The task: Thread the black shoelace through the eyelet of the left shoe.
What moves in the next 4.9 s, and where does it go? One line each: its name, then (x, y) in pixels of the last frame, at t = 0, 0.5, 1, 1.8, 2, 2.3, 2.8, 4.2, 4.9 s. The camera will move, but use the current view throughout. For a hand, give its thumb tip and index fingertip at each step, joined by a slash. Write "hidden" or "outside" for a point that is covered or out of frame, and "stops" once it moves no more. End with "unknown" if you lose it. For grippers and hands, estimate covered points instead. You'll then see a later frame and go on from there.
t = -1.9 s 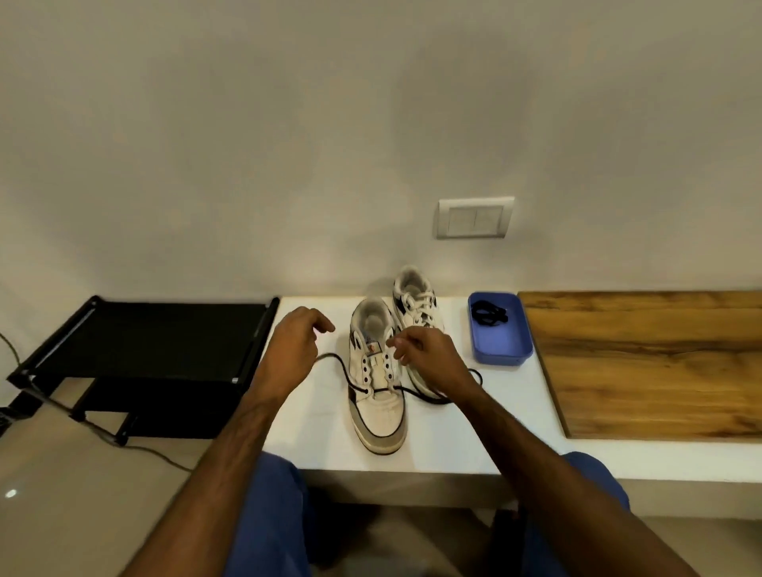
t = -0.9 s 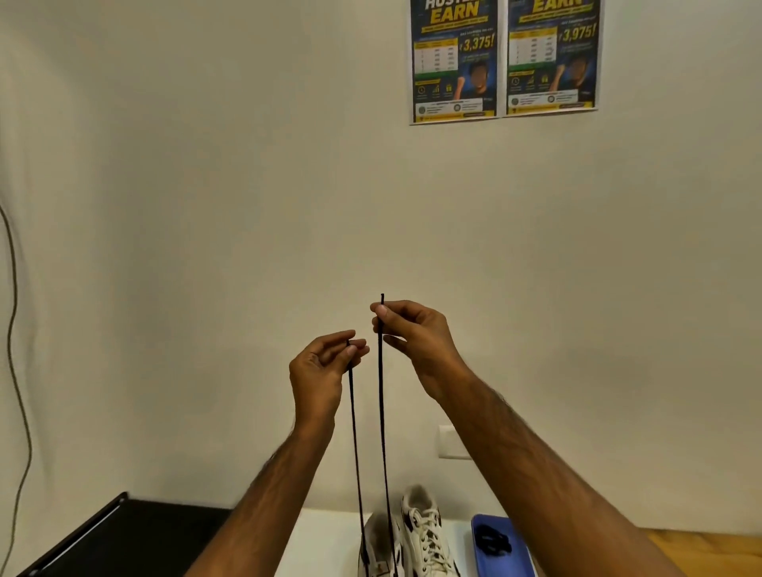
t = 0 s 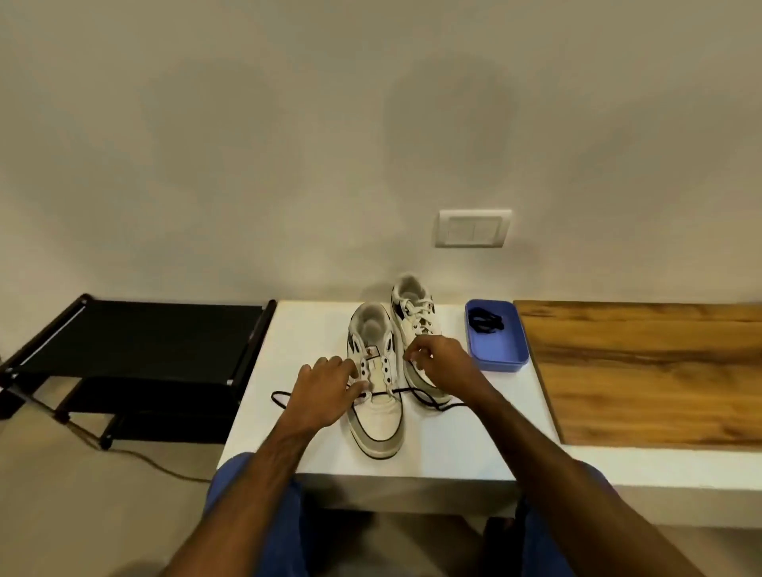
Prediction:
black shoelace: (399, 390) (380, 394) (375, 393) (378, 390) (378, 391) (380, 392) (383, 391) (387, 383) (381, 381)
left hand: (366, 377)/(353, 375) (355, 387)/(348, 398) (324, 358)/(318, 373) (369, 367)/(377, 359) (370, 372)/(374, 365) (374, 382)/(374, 375) (382, 381)/(378, 379) (392, 384)/(382, 367) (370, 365)/(387, 359)
right hand: (415, 354)/(406, 358) (387, 396)/(395, 374) (386, 396)/(395, 373) (377, 380)/(395, 376) (379, 379)/(395, 376) (389, 378)/(394, 378) (394, 379)/(396, 376) (404, 373)/(404, 373) (394, 382)/(395, 374)

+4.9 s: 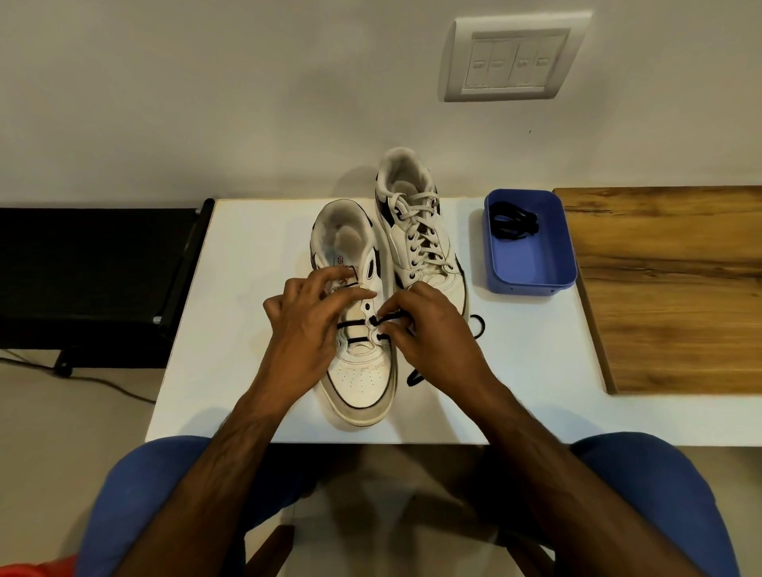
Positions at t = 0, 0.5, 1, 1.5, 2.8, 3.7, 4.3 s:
black shoelace: (360, 324) (357, 324) (362, 323) (387, 329) (387, 334) (414, 334) (392, 326)
left hand: (340, 306)/(368, 291) (340, 311)/(366, 292) (331, 313)/(370, 290) (330, 317)/(363, 290) (339, 309)/(361, 289) (389, 341)/(394, 339) (353, 302)/(362, 289)
right hand: (379, 325)/(381, 313) (372, 311)/(373, 307) (373, 330)/(381, 325) (394, 293)/(402, 287) (387, 303)/(402, 324) (432, 292)/(442, 282) (418, 370)/(414, 363)

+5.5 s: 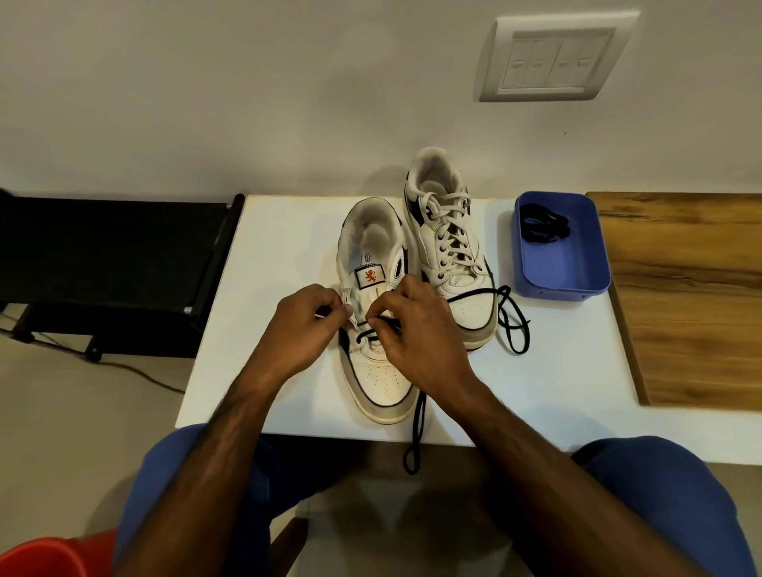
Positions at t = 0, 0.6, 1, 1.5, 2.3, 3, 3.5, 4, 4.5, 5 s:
black shoelace: (371, 333) (367, 339) (370, 339) (374, 334) (382, 332) (384, 332) (378, 333) (380, 333) (372, 331) (343, 317)
left hand: (348, 305)/(344, 324) (349, 308)/(349, 322) (358, 327)/(350, 328) (345, 300)/(335, 309) (364, 326)/(345, 322) (366, 331)/(347, 326) (326, 282)/(326, 298) (355, 317)/(347, 330) (285, 267)/(307, 255) (339, 281)/(366, 254)
right hand: (372, 319)/(373, 315) (367, 323)/(370, 318) (367, 324)/(363, 318) (387, 318)/(372, 313) (401, 310)/(382, 299) (403, 310)/(382, 299) (406, 311)/(382, 300) (408, 312)/(382, 300) (396, 314)/(376, 302) (350, 317)/(359, 286)

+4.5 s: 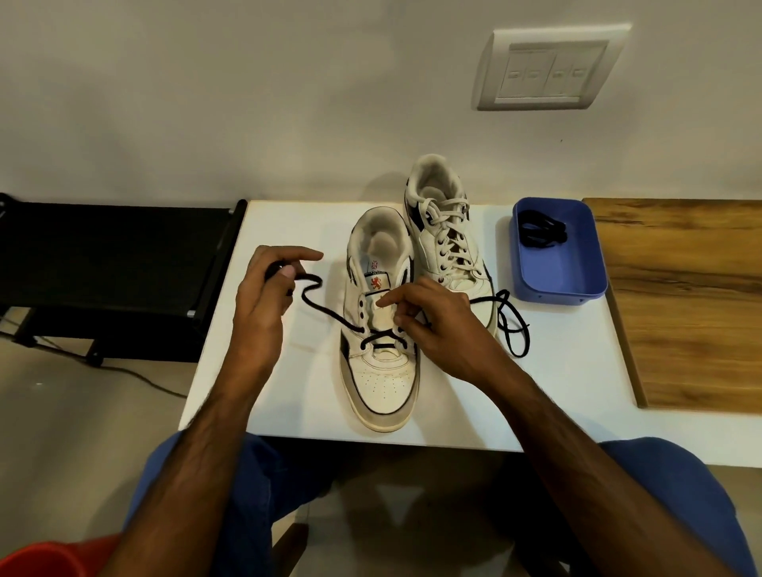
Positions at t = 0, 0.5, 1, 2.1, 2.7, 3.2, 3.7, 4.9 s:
black shoelace: (375, 334) (347, 320) (371, 326) (385, 334) (386, 335) (392, 334) (390, 334) (421, 320)
left hand: (290, 271)/(312, 259) (344, 285)/(369, 258) (364, 307)/(389, 273) (386, 316)/(388, 301) (380, 311)/(379, 301) (393, 317)/(395, 306) (392, 314)/(394, 306) (401, 334)/(401, 279)
right hand: (399, 318)/(378, 305) (353, 320)/(362, 289) (385, 302)/(386, 309) (392, 309)/(405, 289) (392, 317)/(407, 310) (407, 315)/(409, 311) (404, 317)/(407, 314) (455, 265)/(454, 268)

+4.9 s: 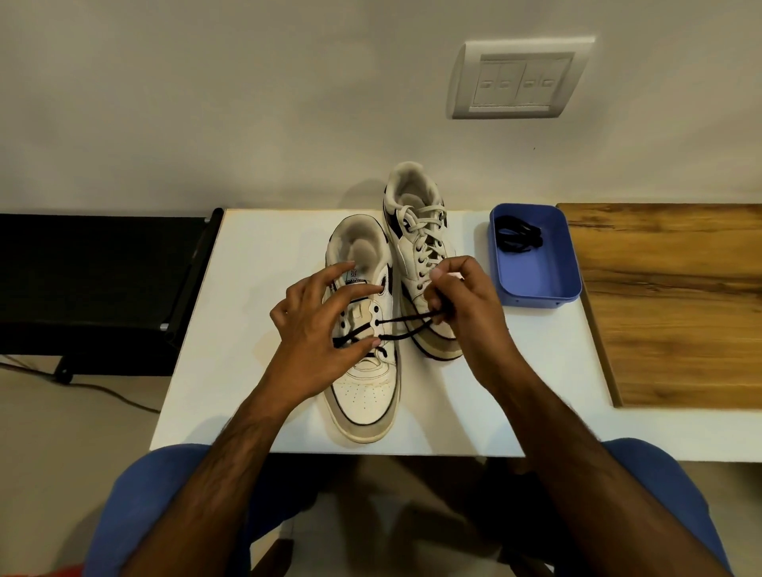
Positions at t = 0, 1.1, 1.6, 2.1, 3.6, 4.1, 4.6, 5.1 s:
black shoelace: (399, 328) (387, 335) (420, 314) (416, 323) (390, 322) (396, 307) (403, 327) (398, 332)
left hand: (379, 342)/(377, 287) (324, 312)/(374, 282) (395, 355)/(390, 335) (407, 334)/(399, 332) (384, 327)/(386, 300) (353, 347)/(345, 350) (381, 353)/(375, 358) (372, 328)/(362, 340)
right hand: (431, 272)/(430, 275) (394, 313)/(399, 316) (451, 262)/(442, 252) (428, 289)/(427, 290) (399, 313)/(395, 311) (449, 273)/(442, 261) (427, 308)/(419, 301) (399, 347)/(411, 370)

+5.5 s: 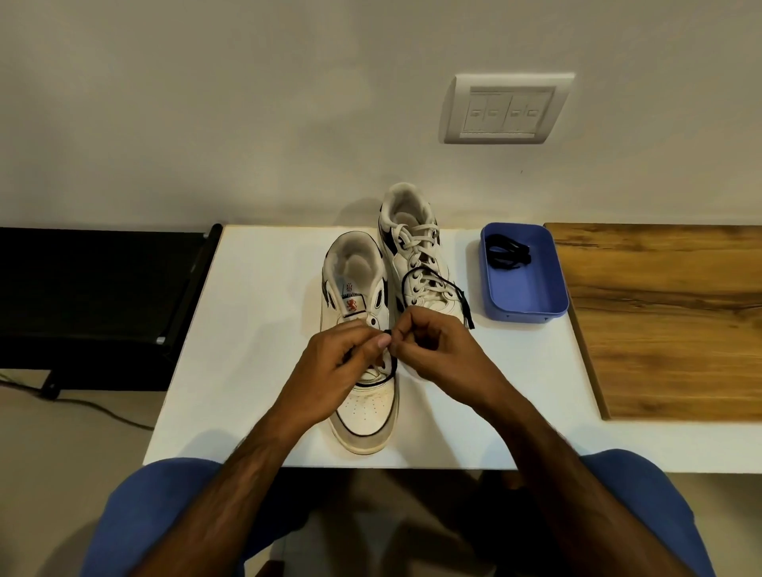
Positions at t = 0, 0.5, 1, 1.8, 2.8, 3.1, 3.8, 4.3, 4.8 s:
black shoelace: (387, 339) (380, 337) (369, 353) (342, 368) (342, 371) (343, 370) (343, 367) (348, 356) (346, 353)
left hand: (388, 336)/(393, 353) (378, 333)/(380, 343) (336, 308)/(322, 309) (324, 330)/(318, 321) (330, 327)/(320, 325) (328, 327)/(319, 326) (326, 331)/(323, 342) (335, 344)/(322, 344) (305, 312)/(296, 320)
right hand: (390, 347)/(393, 352) (393, 318)/(381, 312) (398, 306)/(385, 298) (350, 337)/(349, 335) (345, 331)/(348, 331) (344, 336)/(346, 336) (349, 336)/(340, 316) (365, 328)/(334, 315) (370, 326)/(338, 316)

